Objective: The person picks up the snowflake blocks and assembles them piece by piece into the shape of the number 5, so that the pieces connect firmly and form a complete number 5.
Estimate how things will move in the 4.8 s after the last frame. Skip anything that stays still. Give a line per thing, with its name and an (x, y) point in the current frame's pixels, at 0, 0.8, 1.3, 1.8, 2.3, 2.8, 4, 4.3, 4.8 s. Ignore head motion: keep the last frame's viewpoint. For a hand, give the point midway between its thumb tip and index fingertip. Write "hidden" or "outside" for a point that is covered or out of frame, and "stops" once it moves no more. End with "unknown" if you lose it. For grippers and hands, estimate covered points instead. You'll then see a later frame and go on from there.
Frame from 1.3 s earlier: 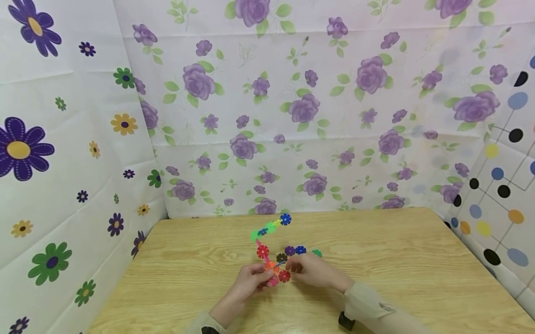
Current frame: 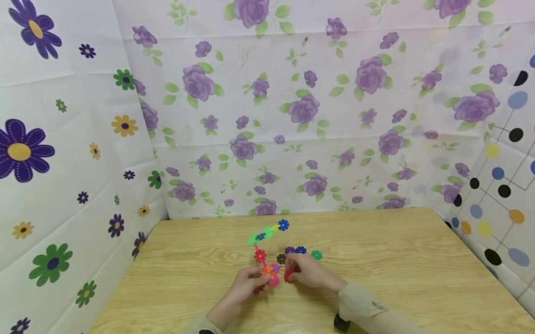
multicolored snowflake block assembly: (260, 255) (261, 256) (264, 256) (266, 257) (273, 257) (273, 257) (272, 254) (270, 255) (258, 250)
light blue snowflake block: (277, 267) (278, 268) (280, 269) (283, 271) (288, 276) (287, 277) (284, 274) hidden hidden
red snowflake block: (288, 276) (293, 265) (292, 266) (293, 267) (298, 274) (297, 275) (294, 273) (292, 273) (282, 264)
left hand: (269, 272) (271, 272) (273, 273) (275, 274) (278, 277) (277, 279) (285, 272) (287, 268) (277, 262)
right hand: (284, 272) (288, 260) (286, 259) (287, 263) (293, 268) (292, 269) (289, 265) (287, 266) (290, 257)

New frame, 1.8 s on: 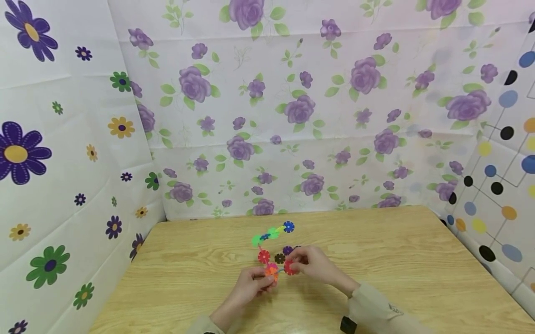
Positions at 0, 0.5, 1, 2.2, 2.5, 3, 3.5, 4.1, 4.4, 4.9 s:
multicolored snowflake block assembly: (264, 256) (271, 256) (270, 257) (270, 253) (267, 255) (256, 250) (250, 249) (247, 249) (248, 250) (250, 252)
red snowflake block: (290, 266) (296, 273) (294, 274) (292, 272) (289, 272) (280, 263) (274, 260) (272, 257) (273, 257) (276, 257)
left hand: (273, 274) (276, 276) (275, 278) (283, 271) (284, 267) (274, 261) (268, 258) stops
right hand: (285, 262) (291, 267) (289, 268) (286, 264) (284, 265) (287, 256) (297, 256) (306, 258) (301, 257) (299, 260)

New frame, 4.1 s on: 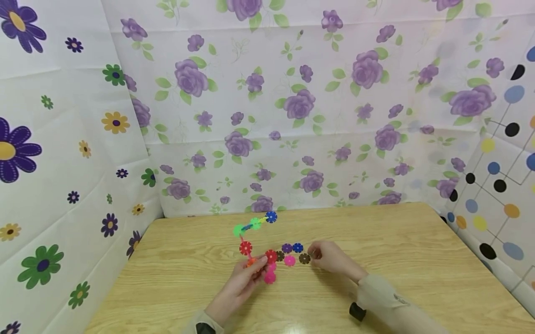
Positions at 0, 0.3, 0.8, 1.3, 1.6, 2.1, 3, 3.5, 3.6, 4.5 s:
red snowflake block: (271, 255) (271, 255) (275, 256) (275, 254) (277, 254) (280, 258) (280, 259) (281, 262) (281, 261) (281, 245)
brown snowflake block: (304, 259) (304, 259) (302, 261) (293, 255) (289, 255) (290, 259) (290, 262) (291, 266) (291, 265) (292, 245)
left hand: (265, 254) (265, 255) (267, 256) (268, 253) (269, 255) (271, 258) (271, 257) (270, 259) (270, 259) (273, 244)
right hand: (305, 256) (300, 255) (298, 258) (289, 252) (285, 254) (285, 259) (287, 263) (285, 265) (285, 265) (273, 258)

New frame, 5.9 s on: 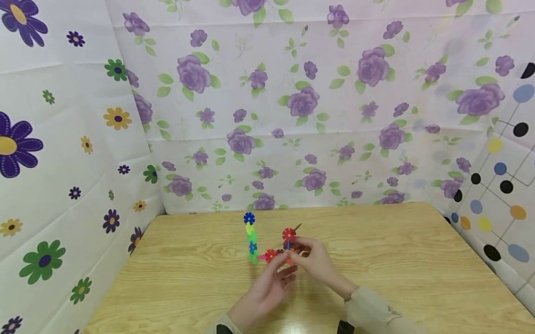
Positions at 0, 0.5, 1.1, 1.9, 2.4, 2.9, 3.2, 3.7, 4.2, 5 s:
multicolored snowflake block assembly: (271, 255) (293, 268) (299, 271) (301, 270) (295, 261) (286, 256) (286, 260) (288, 272) (291, 279) (294, 290)
light blue snowflake block: (288, 245) (295, 246) (297, 250) (294, 249) (285, 244) (275, 240) (277, 242) (281, 253) (287, 259) (293, 269)
red snowflake block: (288, 235) (288, 238) (288, 244) (285, 246) (275, 242) (265, 238) (266, 239) (272, 246) (279, 252) (288, 259)
brown snowflake block: (297, 227) (286, 227) (281, 233) (280, 235) (268, 233) (258, 229) (260, 230) (268, 238) (276, 242) (285, 250)
teal green snowflake block: (315, 250) (315, 250) (315, 250) (315, 250) (315, 250) (315, 250) (315, 250) (313, 251) (309, 243) (291, 240)
left hand: (288, 253) (281, 269) (279, 226) (280, 231) (268, 228) (257, 225) (260, 228) (266, 234) (274, 240) (283, 245)
right hand: (282, 246) (289, 245) (288, 248) (291, 250) (294, 238) (312, 241) (311, 245) (309, 247) (304, 235) (285, 230)

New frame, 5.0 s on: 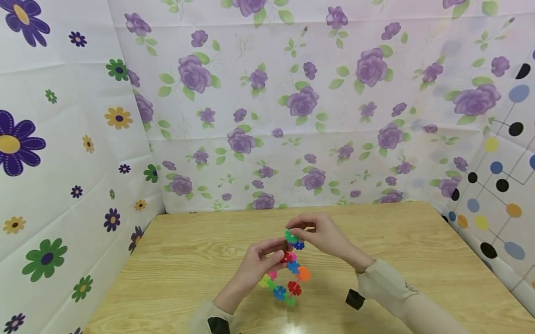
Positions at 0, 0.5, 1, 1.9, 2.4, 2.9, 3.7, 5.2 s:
multicolored snowflake block assembly: (294, 288) (295, 296) (293, 292) (290, 281) (275, 266) (269, 263) (270, 269) (281, 282)
light blue snowflake block: (293, 266) (297, 274) (297, 275) (288, 258) (271, 246) (262, 242) (263, 246) (278, 259)
red snowflake block: (288, 257) (291, 264) (291, 265) (280, 254) (262, 242) (253, 238) (255, 240) (271, 254)
brown snowflake block: (285, 248) (291, 254) (286, 250) (276, 243) (258, 232) (249, 229) (251, 232) (269, 243)
teal green snowflake block: (292, 237) (292, 243) (292, 249) (273, 232) (254, 223) (245, 219) (247, 222) (266, 232)
left hand: (283, 243) (289, 251) (292, 253) (272, 232) (253, 223) (243, 220) (246, 222) (264, 232)
right hand: (285, 228) (282, 237) (283, 244) (293, 223) (294, 239) (288, 254) (281, 277) (286, 257)

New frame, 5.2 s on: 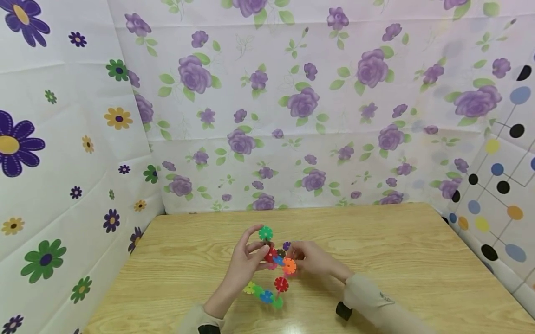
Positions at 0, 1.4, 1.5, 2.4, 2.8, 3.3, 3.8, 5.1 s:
multicolored snowflake block assembly: (281, 284) (284, 295) (284, 295) (292, 299) (295, 300) (303, 287) (292, 271) (284, 265)
light blue snowflake block: (278, 261) (285, 270) (285, 270) (291, 272) (294, 273) (298, 264) (283, 250) (272, 247)
red snowflake block: (271, 255) (278, 262) (278, 262) (285, 264) (287, 265) (289, 260) (274, 250) (263, 247)
brown snowflake block: (269, 245) (279, 252) (279, 252) (284, 253) hidden hidden hidden hidden
teal green snowflake block: (266, 234) (277, 240) (277, 240) (282, 241) (285, 242) (279, 239) (260, 234) (249, 232)
pink snowflake block: hidden (287, 232) (287, 232) (289, 233) (289, 233) (284, 228) (262, 222) (250, 220)
left hand: (264, 233) (274, 240) (274, 240) (280, 240) (281, 240) (279, 234) (261, 225) (252, 225)
right hand: (286, 259) (286, 229) (285, 230) (286, 232) (286, 232) (284, 224) (289, 228) (286, 256)

